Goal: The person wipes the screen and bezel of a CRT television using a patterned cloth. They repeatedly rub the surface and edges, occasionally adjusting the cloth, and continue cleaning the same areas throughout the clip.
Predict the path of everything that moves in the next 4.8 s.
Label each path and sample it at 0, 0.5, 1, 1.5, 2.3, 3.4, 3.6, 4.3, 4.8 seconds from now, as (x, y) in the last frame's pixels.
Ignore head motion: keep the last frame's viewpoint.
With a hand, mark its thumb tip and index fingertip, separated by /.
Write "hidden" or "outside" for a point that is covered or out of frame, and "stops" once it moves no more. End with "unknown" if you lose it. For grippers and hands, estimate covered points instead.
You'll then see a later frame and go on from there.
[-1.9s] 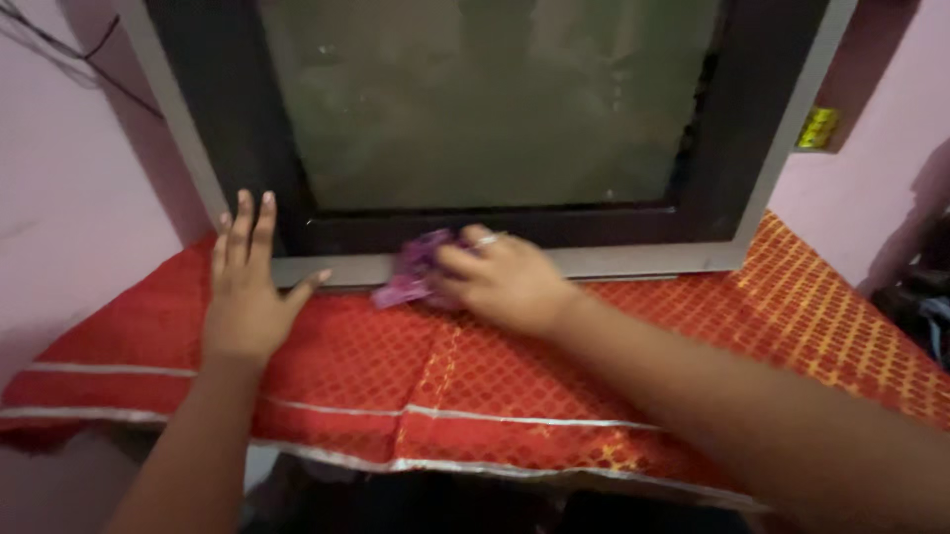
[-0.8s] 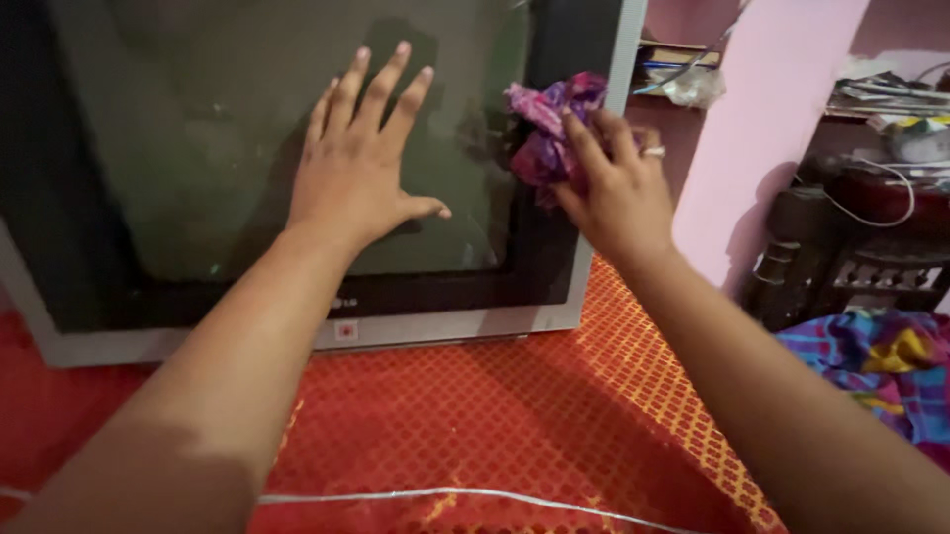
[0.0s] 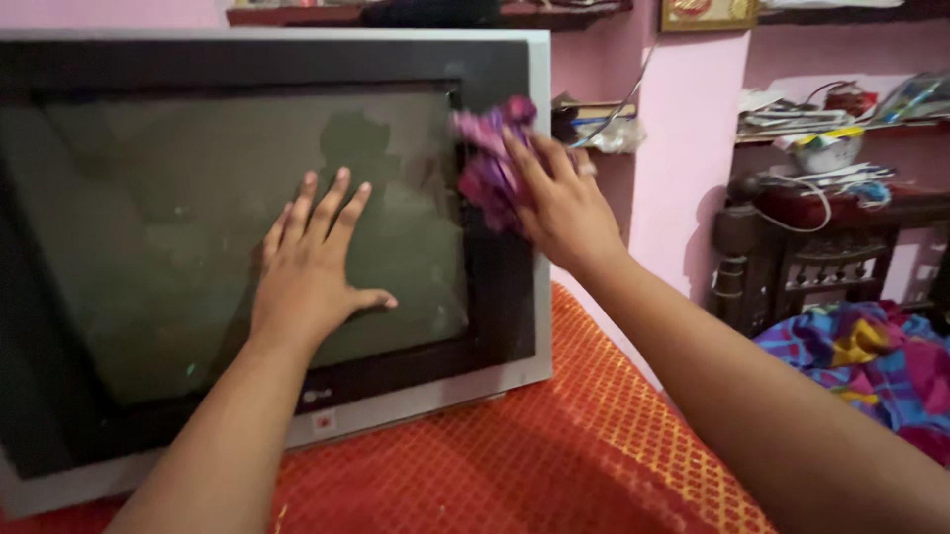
purple and pink patterned cloth: (493, 160) (491, 178) (492, 38) (498, 130) (518, 226) (515, 207) (516, 127) (492, 41) (504, 197)
left hand: (395, 311)/(364, 184) (392, 315)/(359, 189) (392, 316)/(361, 190) (389, 310)/(359, 192) (393, 311)/(359, 194) (399, 303)/(350, 198) (401, 300)/(357, 192) (374, 318)/(382, 176) (379, 318)/(383, 180)
right hand: (517, 203)/(511, 135) (499, 212)/(516, 148) (498, 86)/(520, 13) (514, 152)/(516, 126) (503, 206)/(501, 196) (529, 243)/(541, 193) (525, 165)/(543, 111) (491, 63)/(516, 17) (499, 208)/(529, 195)

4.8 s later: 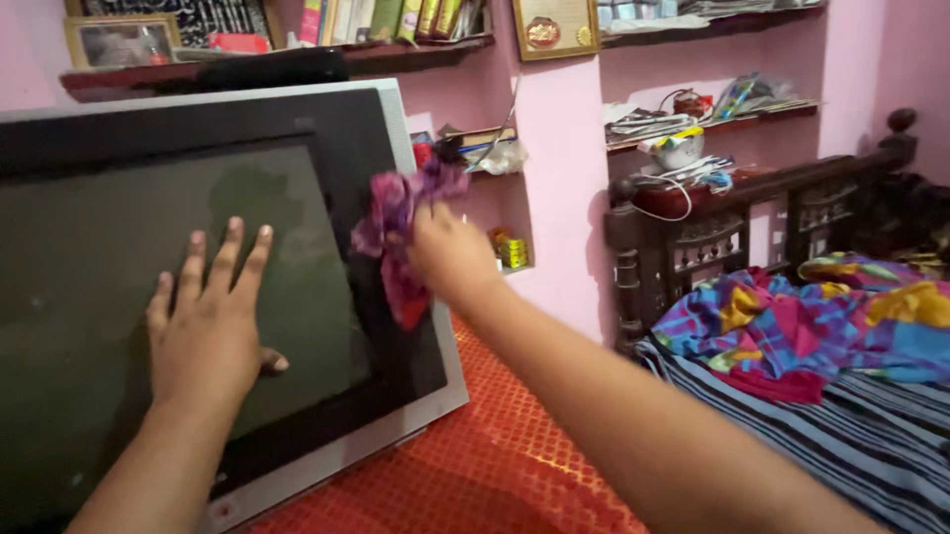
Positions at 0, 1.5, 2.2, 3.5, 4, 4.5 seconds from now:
purple and pink patterned cloth: (401, 230) (339, 445) (441, 392) (242, 461) (308, 433) outside
left hand: (285, 371)/(270, 229) (215, 525)/(224, 435) (203, 508)/(224, 434) (236, 471)/(217, 427) (321, 485)/(346, 457) outside
right hand: (397, 242)/(425, 225) (385, 454)/(362, 434) (492, 402)/(458, 383) (344, 419)/(337, 389) (400, 427)/(376, 407) (378, 437)/(374, 413)

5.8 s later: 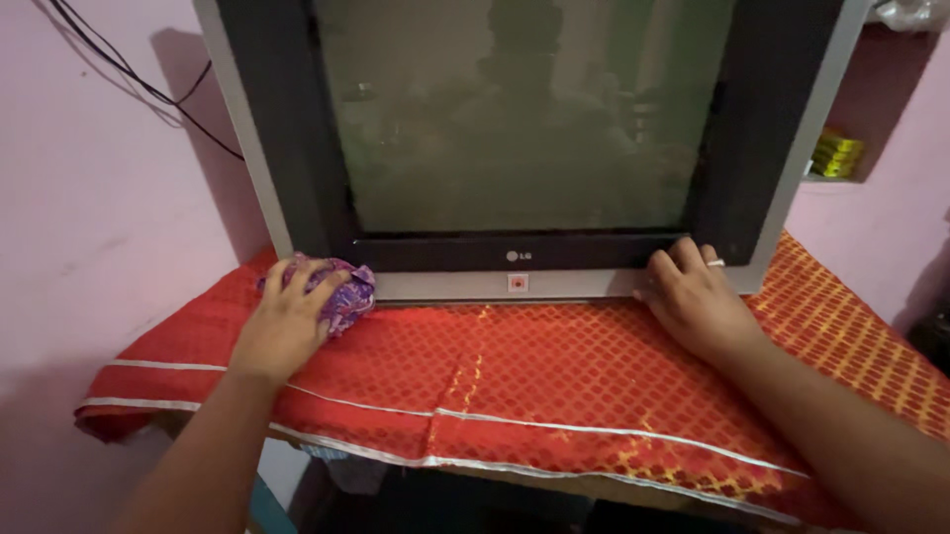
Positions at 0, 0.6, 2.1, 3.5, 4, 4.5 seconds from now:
purple and pink patterned cloth: (330, 292) (377, 267) (409, 293) (467, 294) (607, 286) (677, 287)
left hand: (328, 323)/(342, 275) (374, 283)/(361, 234) (336, 284)/(316, 222) (430, 273)/(383, 202) (554, 267)/(557, 189) (559, 304)/(577, 217)
right hand: (643, 294)/(656, 272) (552, 324)/(566, 253) (442, 310)/(413, 286) (497, 317)/(473, 297) (645, 310)/(608, 288) (713, 310)/(671, 283)

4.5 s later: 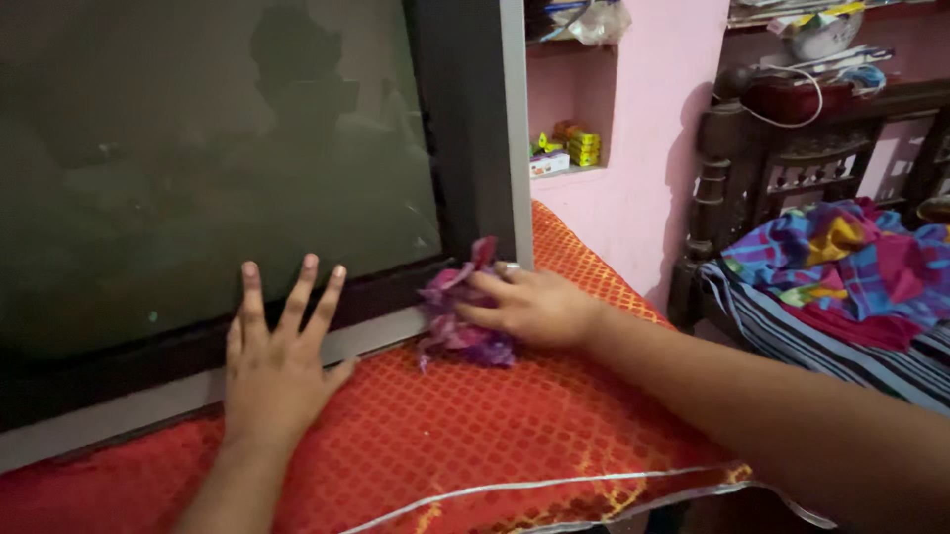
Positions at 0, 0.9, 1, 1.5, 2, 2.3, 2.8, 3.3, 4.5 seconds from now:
purple and pink patterned cloth: (462, 310) (473, 308) (481, 306) (432, 330) (467, 318) (538, 275) (493, 296) (335, 361) (220, 346)
left hand: (352, 365)/(340, 270) (323, 379)/(306, 288) (315, 380)/(303, 295) (324, 381)/(307, 294) (327, 384)/(314, 299) (326, 381)/(312, 301) (330, 378)/(312, 293) (302, 371)/(318, 288) (207, 344)/(243, 303)
right hand: (497, 323)/(455, 309) (499, 325)/(483, 293) (502, 319)/(492, 282) (459, 339)/(432, 315) (497, 311)/(469, 294) (561, 272)/(548, 239) (521, 300)/(513, 269) (360, 359)/(352, 334) (230, 389)/(215, 296)

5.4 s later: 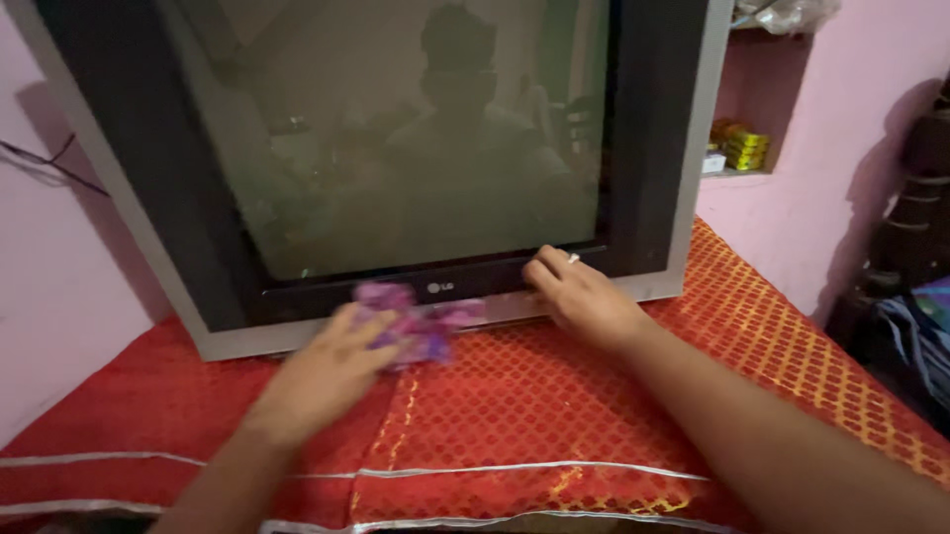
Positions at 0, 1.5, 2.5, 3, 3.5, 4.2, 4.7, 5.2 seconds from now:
purple and pink patterned cloth: (408, 325) (251, 304) (399, 212) (237, 237) (492, 214) (307, 224) (584, 152) (595, 50)
left hand: (367, 370)/(406, 346) (257, 355)/(254, 301) (323, 332)/(266, 208) (295, 328)/(203, 255) (314, 341)/(243, 256) (289, 347)/(213, 260) (346, 293)/(253, 214) (472, 148)/outside
right hand: (547, 299)/(533, 281) (487, 305)/(504, 280) (435, 261)/(390, 225) (256, 317)/(240, 291) (533, 261)/(482, 245) (356, 303)/(311, 274) (598, 199)/(570, 150) (583, 113)/(595, 32)

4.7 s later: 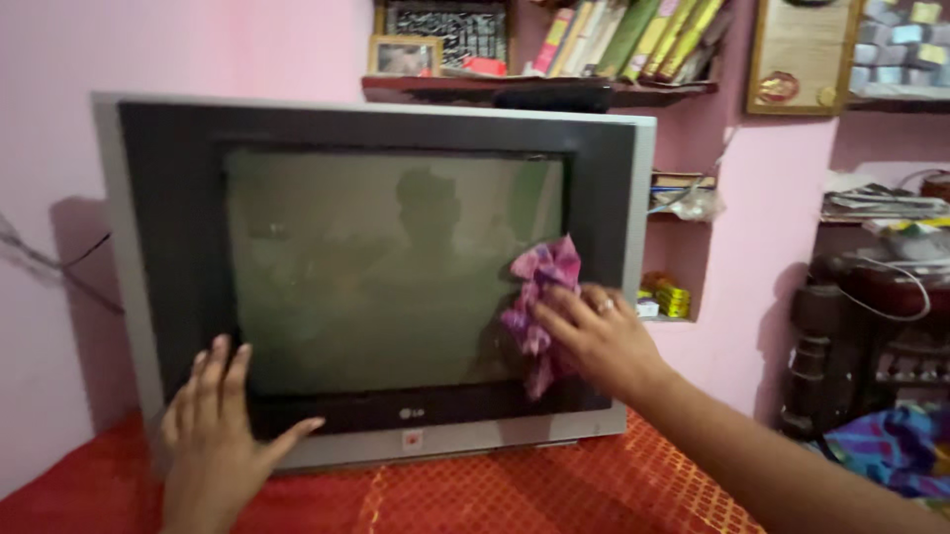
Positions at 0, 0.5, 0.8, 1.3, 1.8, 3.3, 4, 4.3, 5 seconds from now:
purple and pink patterned cloth: (542, 304) (549, 231) (539, 304) (550, 222) (534, 368) (503, 215) (439, 180) (411, 265) (533, 290)
left hand: (319, 421)/(244, 342) (449, 296)/(421, 170) (435, 318)/(412, 177) (422, 333)/(411, 187) (427, 337)/(411, 191) (407, 346)/(403, 214) (392, 355)/(383, 226) (386, 356)/(375, 239) (375, 372)/(352, 245)
right hand: (554, 343)/(530, 302) (541, 275)/(548, 220) (545, 345)/(533, 295) (549, 255)/(550, 204) (558, 392)/(526, 363) (529, 259)/(497, 223) (461, 203)/(427, 175) (432, 319)/(403, 275) (564, 324)/(530, 275)

